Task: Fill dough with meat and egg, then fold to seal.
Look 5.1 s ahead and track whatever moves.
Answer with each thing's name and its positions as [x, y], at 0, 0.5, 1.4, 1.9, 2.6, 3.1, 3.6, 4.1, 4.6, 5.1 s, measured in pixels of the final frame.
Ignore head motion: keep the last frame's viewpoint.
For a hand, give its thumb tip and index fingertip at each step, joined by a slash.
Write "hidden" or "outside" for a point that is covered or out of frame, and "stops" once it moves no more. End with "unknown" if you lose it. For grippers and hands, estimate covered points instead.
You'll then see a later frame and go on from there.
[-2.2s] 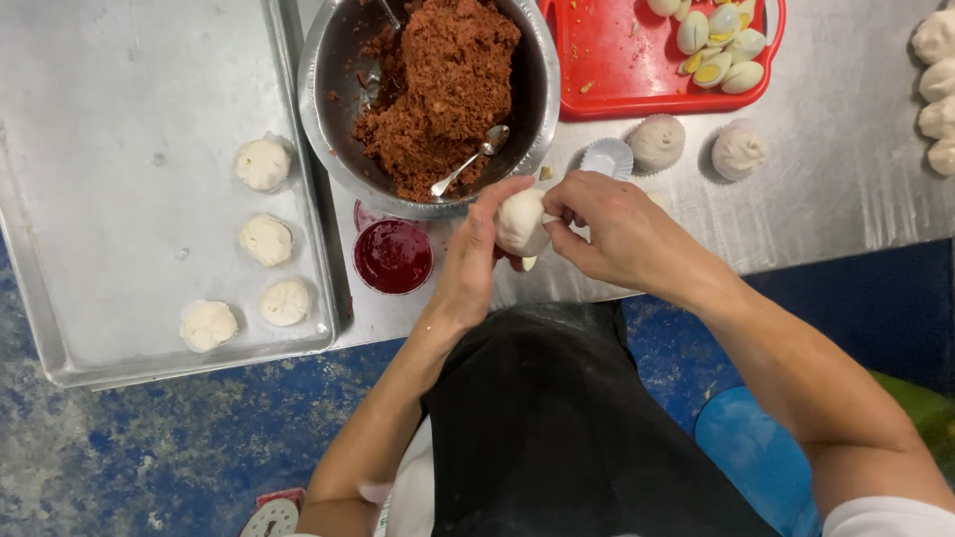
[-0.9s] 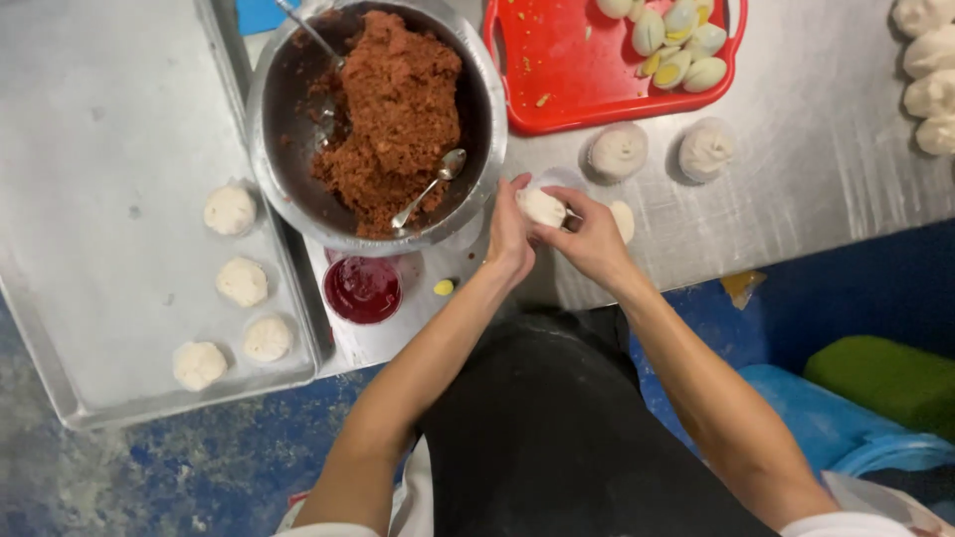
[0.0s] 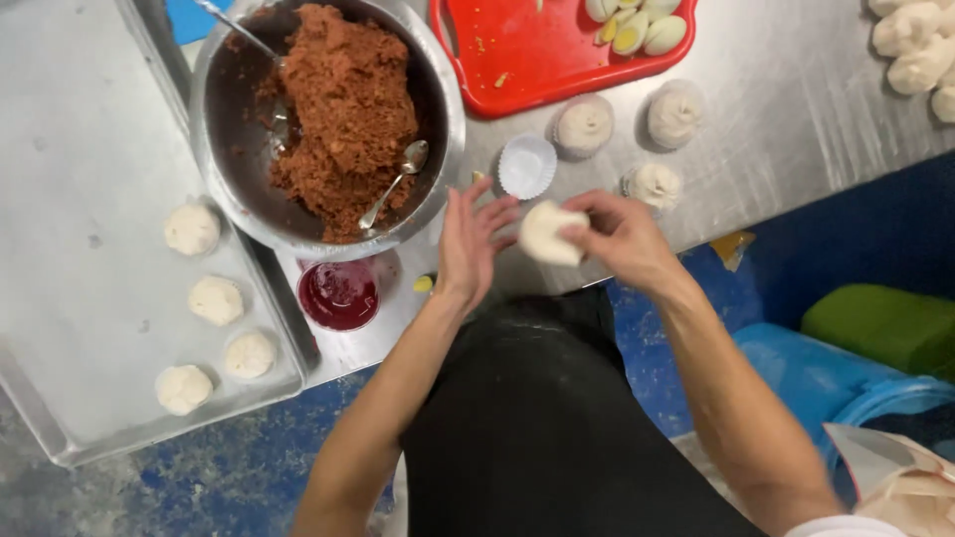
white bun dough: [552, 233] [409, 290] [356, 338] [330, 330] [302, 286] [306, 290] [265, 249] [281, 284] [300, 225] [302, 234]
small metal spoon: [394, 183] [394, 183] [379, 206] hidden hidden [386, 198] [358, 197] [392, 210] [353, 211] [353, 202]
left hand: [457, 193]/[501, 188] [339, 188]/[446, 111] [382, 318]/[399, 312] [323, 310]/[353, 294] [321, 273]/[330, 259] [317, 279]/[330, 259] [257, 242]/[284, 221] [290, 271]/[299, 253] [294, 218]/[318, 194] [332, 217]/[318, 198]
right hand: [561, 228]/[559, 210] [388, 251]/[476, 136] [381, 217]/[375, 212] [378, 200]/[377, 182] [381, 215]/[395, 220] [385, 198]/[391, 199] [384, 223]/[372, 211] [394, 211]/[393, 210] [395, 240]/[360, 216] [389, 246]/[368, 221]

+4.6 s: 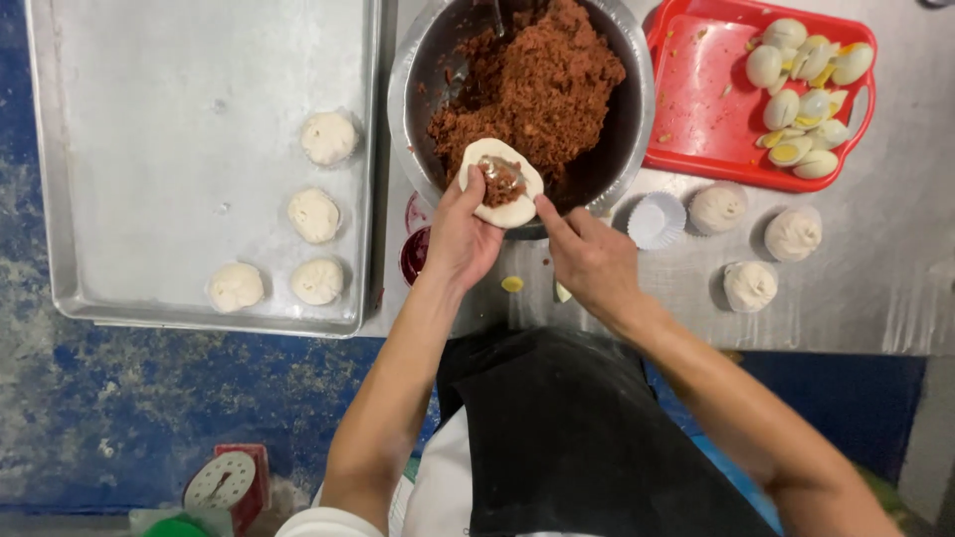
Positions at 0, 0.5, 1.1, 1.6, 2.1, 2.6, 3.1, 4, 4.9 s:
white bun dough: [500, 182] [501, 192] [497, 190] [480, 229] [510, 255] [534, 271] [514, 267] [488, 260] [539, 282]
small metal spoon: [519, 186] [549, 182] [549, 190] hidden hidden hidden hidden hidden hidden
boiled egg white wedge: [561, 291] [561, 291] [561, 291] [561, 291] [574, 263] [540, 267] [514, 264] [491, 257] [542, 285]
yellow egg yolk piece: [512, 283] [512, 283] [512, 283] [512, 283] hidden hidden hidden hidden [558, 275]
left hand: [469, 170]/[493, 157] [508, 185]/[499, 161] [506, 187]/[491, 160] [463, 221]/[475, 196] [507, 251]/[513, 228] [541, 266]/[543, 243] [519, 266]/[525, 236] [494, 261]/[494, 229] [543, 293]/[553, 248]
right hand: [557, 231]/[541, 196] [579, 238]/[571, 207] [579, 237]/[574, 221] [587, 274]/[597, 261] [570, 279]/[577, 247] [579, 279]/[573, 256] [562, 270]/[558, 253] [514, 281]/[507, 261] [573, 280]/[567, 263]

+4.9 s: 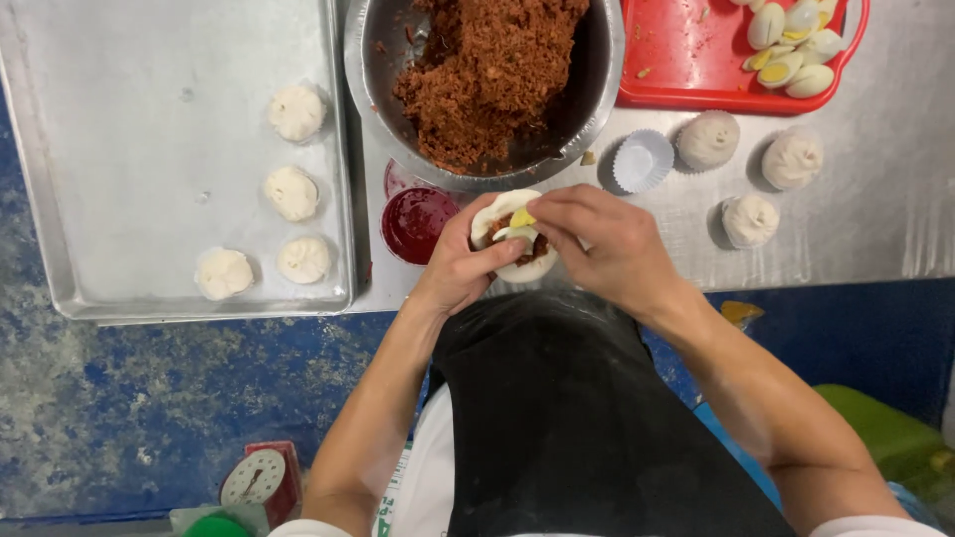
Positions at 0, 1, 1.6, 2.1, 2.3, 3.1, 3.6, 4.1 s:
white bun dough: [515, 236] [518, 194] [545, 229] [549, 235] [557, 238] [553, 215] [559, 214] [543, 214]
boiled egg white wedge: [515, 236] [523, 198] [548, 229] hidden hidden hidden hidden hidden
yellow egg yolk piece: [522, 218] [521, 178] [553, 211] [556, 220] hidden hidden hidden hidden
left hand: [519, 245]/[526, 200] [525, 203]/[517, 163] [550, 233]/[556, 192] [563, 228]/[573, 204] [564, 238]/[581, 207] [546, 215]/[562, 176] [540, 207]/[557, 177] [517, 210]/[548, 178]
right hand: [542, 225]/[533, 207] [563, 214]/[570, 197] [587, 235]/[589, 212] [584, 245]/[583, 224] [585, 247]/[581, 217] [564, 237]/[577, 214] [566, 235]/[569, 208] [568, 233]/[568, 206]

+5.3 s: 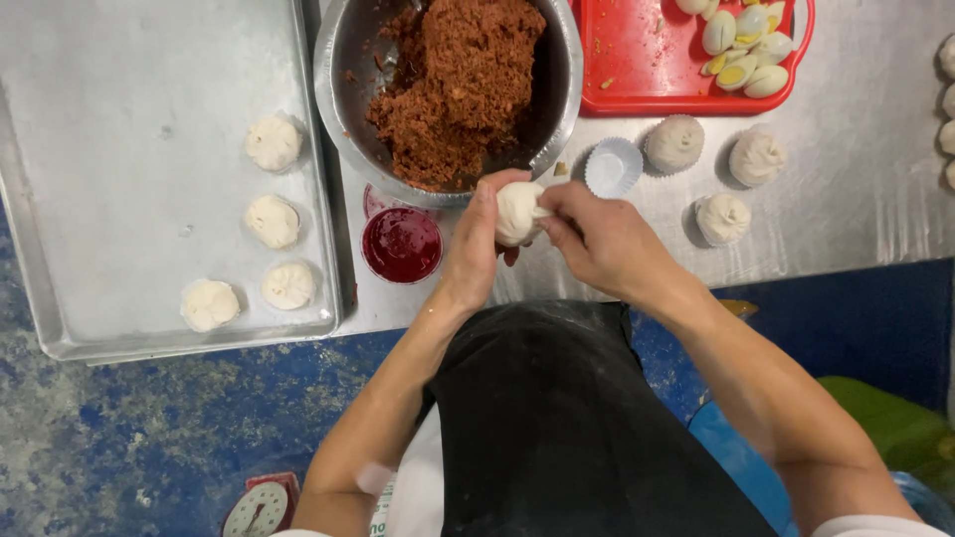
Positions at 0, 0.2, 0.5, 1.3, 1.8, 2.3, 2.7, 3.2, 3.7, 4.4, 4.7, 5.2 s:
pleated white bun: [722, 219] [722, 219] [722, 219] [722, 219] [722, 219] [722, 219] [722, 219] [725, 213] [642, 215] [640, 215] [657, 212] [638, 213]
white bun dough: [518, 213] [524, 216] [525, 218] [540, 229] [621, 159] [617, 219] [736, 209] [784, 188] [772, 180] stops
left hand: [481, 188]/[528, 180] [490, 195]/[529, 183] [492, 199]/[534, 185] [501, 204]/[550, 197] [547, 190]/[553, 198] [551, 148]/[580, 148] [602, 197]/[594, 185] [728, 243]/[707, 231] [646, 240]/[634, 234] [646, 242]/[639, 234] [670, 243]/[662, 233] [701, 213]/[715, 169]
right hand: [541, 224]/[547, 197] [545, 219]/[551, 202] [547, 227]/[551, 214] [547, 274]/[570, 204] [616, 179]/[631, 145] [634, 234]/[625, 196] [737, 221]/[760, 187] [778, 196]/[811, 169] [726, 184]/[731, 174] [782, 183]/[773, 187] [729, 348]/[715, 322] [757, 283]/[744, 275]

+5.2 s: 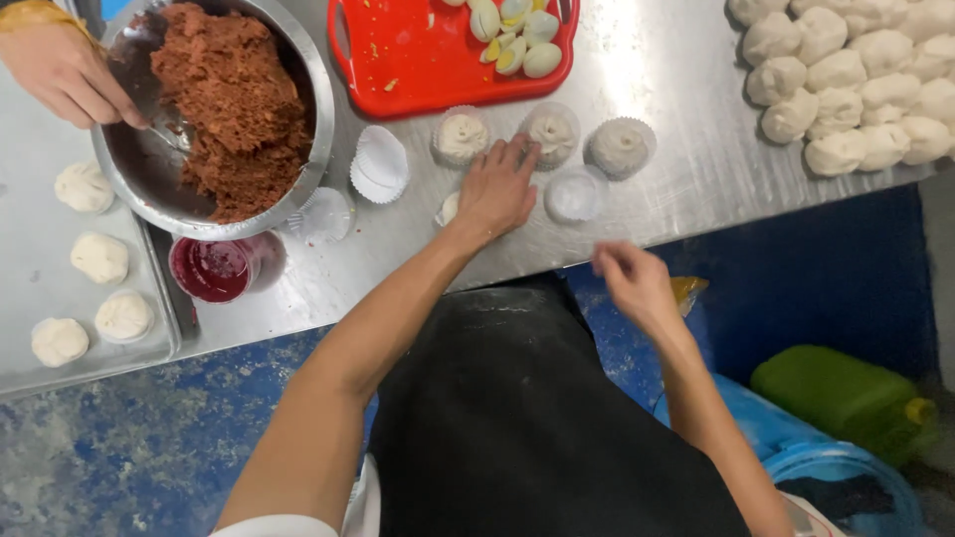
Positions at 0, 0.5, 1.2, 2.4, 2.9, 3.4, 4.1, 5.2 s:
pleated white bun: [451, 209] [451, 209] [451, 209] [451, 209] [451, 209] [476, 205] [427, 273] [27, 356]
white bun dough: [619, 146] [619, 146] [619, 146] [619, 146] [619, 146] [599, 155] [603, 142] hidden
pleated white bun: [551, 133] [551, 133] [551, 133] [551, 133] [551, 133] [551, 133] [589, 94] [76, 288]
white paper liner: [575, 195] [514, 235] [510, 228] stops
left hand: [534, 195]/[536, 147] [520, 176]/[531, 142] [524, 173]/[528, 139] [530, 173]/[527, 139] [529, 176]/[527, 144] [491, 239]/[486, 227] [410, 254]/[433, 272] [49, 329]/[66, 317]
right hand: [598, 260]/[593, 253] [533, 240]/[530, 231] [538, 160]/[549, 160] [551, 153]/[555, 153] [553, 148]/[558, 153] [582, 172]/[602, 122] [588, 96]/[598, 72] [133, 286]/[87, 257]

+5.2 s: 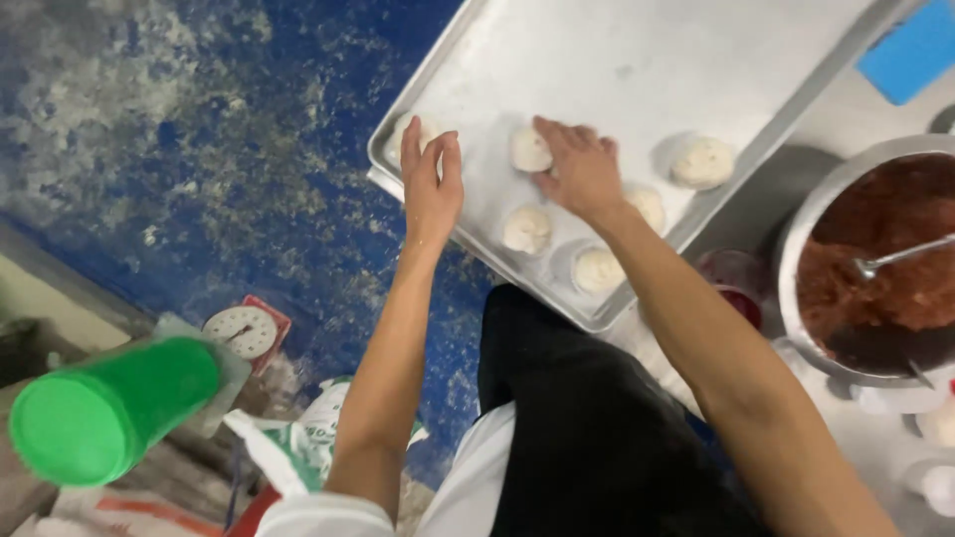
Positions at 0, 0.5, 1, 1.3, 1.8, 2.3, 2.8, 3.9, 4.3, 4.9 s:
pleated white bun: [409, 142] [440, 150] stops
pleated white bun: [939, 422] [939, 422] [939, 422] [939, 422] outside [774, 172] [862, 61] stops
pleated white bun: [531, 149] [506, 175] [506, 175] [506, 175] [506, 175] [540, 186] [884, 227] stops
white paper liner: [934, 485] [934, 485] [934, 485] [934, 485] [934, 485] [934, 485] [934, 485] [934, 485] outside [877, 321]
left hand: [456, 143]/[457, 135] [474, 189]/[475, 174] [614, 183]/[623, 162] [808, 262]/[828, 238] [628, 233]/[624, 223] [532, 192]/[522, 185] [599, 196]/[596, 177] [886, 341]/[925, 294] [734, 381]/[727, 341] [800, 316]/[790, 302]
right hand: [536, 177]/[541, 115] [537, 213]/[551, 156] [953, 429]/outside outside outside [757, 191]/[774, 159] [695, 224]/[722, 180] outside outside [905, 350]/[925, 339]

